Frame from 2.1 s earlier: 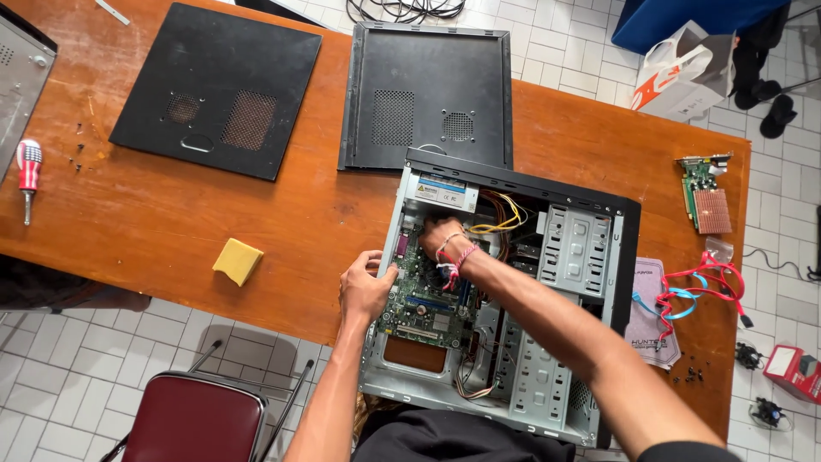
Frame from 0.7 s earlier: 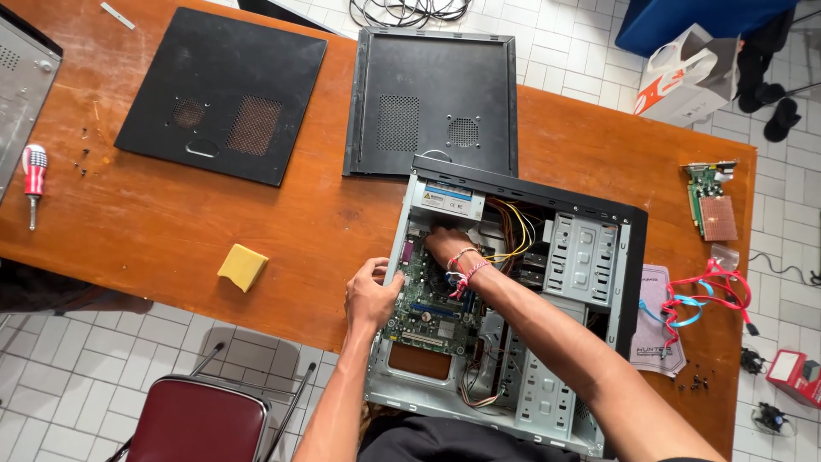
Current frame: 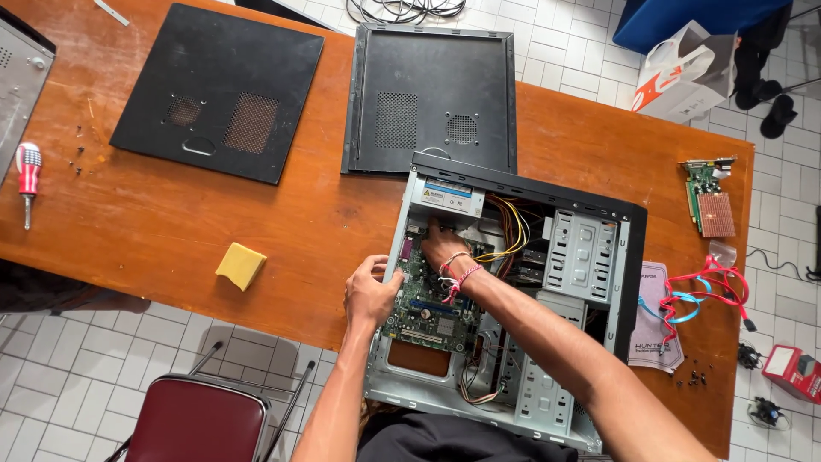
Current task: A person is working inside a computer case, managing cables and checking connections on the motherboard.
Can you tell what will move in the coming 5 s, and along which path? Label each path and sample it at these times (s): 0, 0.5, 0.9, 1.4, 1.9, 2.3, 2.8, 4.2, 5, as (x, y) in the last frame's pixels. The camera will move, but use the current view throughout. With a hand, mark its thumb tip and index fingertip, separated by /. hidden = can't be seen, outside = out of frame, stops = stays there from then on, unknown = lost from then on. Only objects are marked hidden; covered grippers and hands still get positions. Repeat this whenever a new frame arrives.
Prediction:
right hand: (429, 249)/(429, 241) (421, 234)/(431, 231) (423, 236)/(431, 237) (438, 246)/(436, 248) (431, 244)/(433, 247) (437, 244)/(434, 248) (434, 246)/(432, 250) (420, 247)/(419, 250) (426, 250)/(424, 251)

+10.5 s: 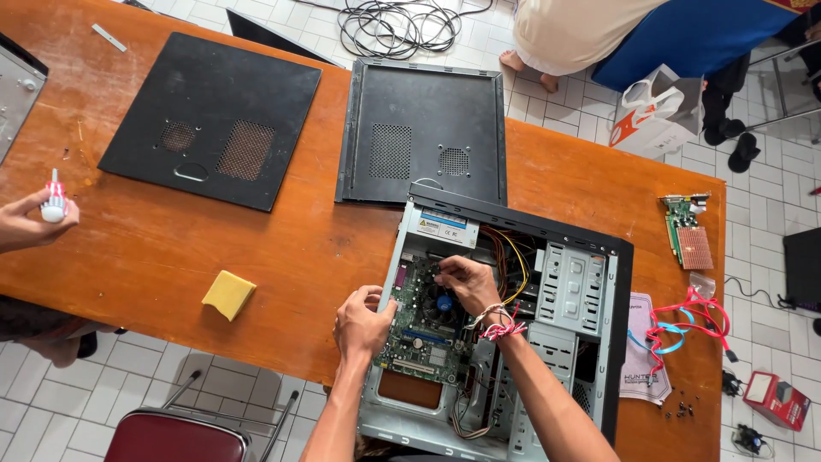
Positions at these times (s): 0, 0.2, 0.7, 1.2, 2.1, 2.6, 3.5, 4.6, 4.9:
right hand: (436, 279)/(439, 267) (438, 277)/(437, 267) (444, 271)/(441, 268) (438, 284)/(438, 277) (425, 269)/(425, 271) (422, 266)/(418, 272) (411, 263)/(408, 270) (498, 374)/(505, 356) (547, 390)/(604, 380)

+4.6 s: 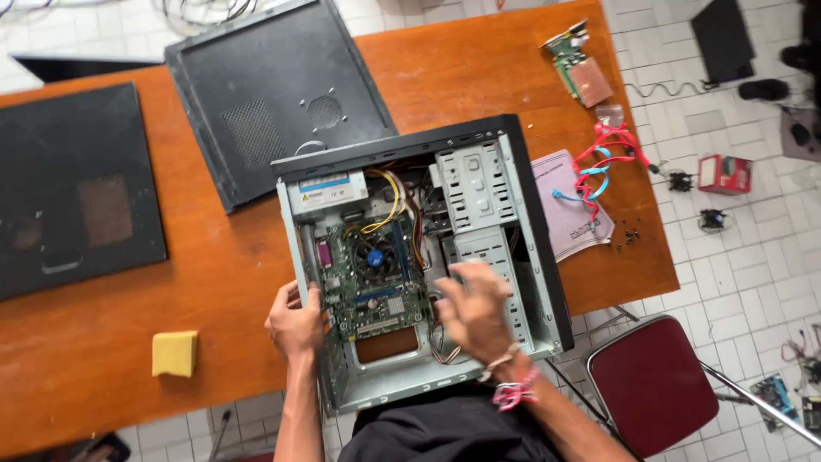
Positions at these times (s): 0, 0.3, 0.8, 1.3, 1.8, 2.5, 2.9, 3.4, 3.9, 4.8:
yellow and black power cable: (394, 203) (394, 203) (394, 203) (399, 198) (374, 201) (373, 188) (376, 190) (368, 199) (368, 209) (365, 205)
left hand: (314, 291)/(303, 286) (315, 301)/(302, 283) (351, 255)/(343, 232) (384, 233)/(387, 215) (366, 245)/(359, 219) (373, 223)/(374, 223) (376, 209)/(370, 216) (368, 220)/(361, 215) (353, 231)/(359, 224) (355, 241)/(362, 221)
right hand: (442, 299)/(439, 282) (493, 289)/(533, 257) (494, 283)/(532, 256) (407, 256)/(407, 223) (378, 206)/(384, 201) (387, 219)/(382, 195) (395, 240)/(388, 221) (373, 219)/(373, 208) (383, 223)/(386, 218) (384, 225)/(382, 204)

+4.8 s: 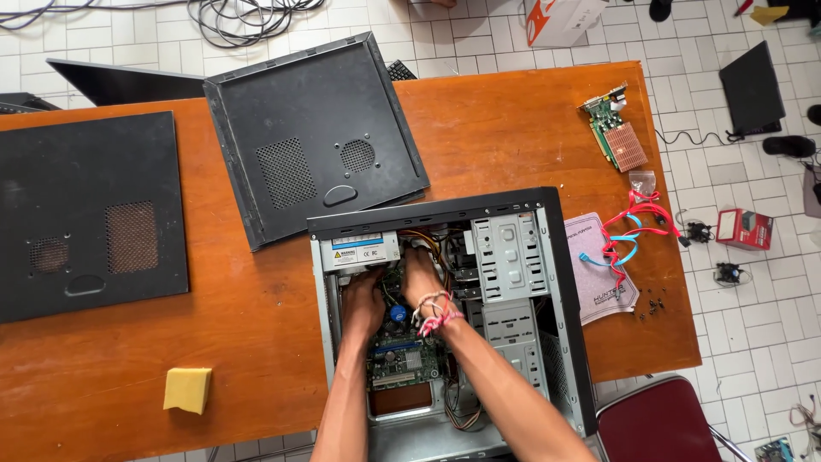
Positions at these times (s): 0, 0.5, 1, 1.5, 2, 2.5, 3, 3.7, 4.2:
multicolored motherboard power cable bundle: (445, 269) (445, 269) (449, 305) (445, 310) (444, 295) (442, 282) (444, 283) (446, 275) (444, 272)
left hand: (378, 293)/(386, 272) (385, 288)/(391, 272) (409, 314)/(412, 298) (388, 344)/(391, 325) (443, 297)/(444, 285) (445, 283)/(441, 275) (442, 283)/(442, 281) (435, 280)/(447, 279) (432, 288)/(437, 273)
right hand: (408, 277)/(407, 254) (426, 326)/(422, 311) (431, 337)/(452, 307) (432, 319)/(444, 302) (448, 292)/(439, 298) (447, 294)/(439, 300) (454, 299)/(452, 300) (452, 303)/(449, 302) (456, 293)/(450, 305)

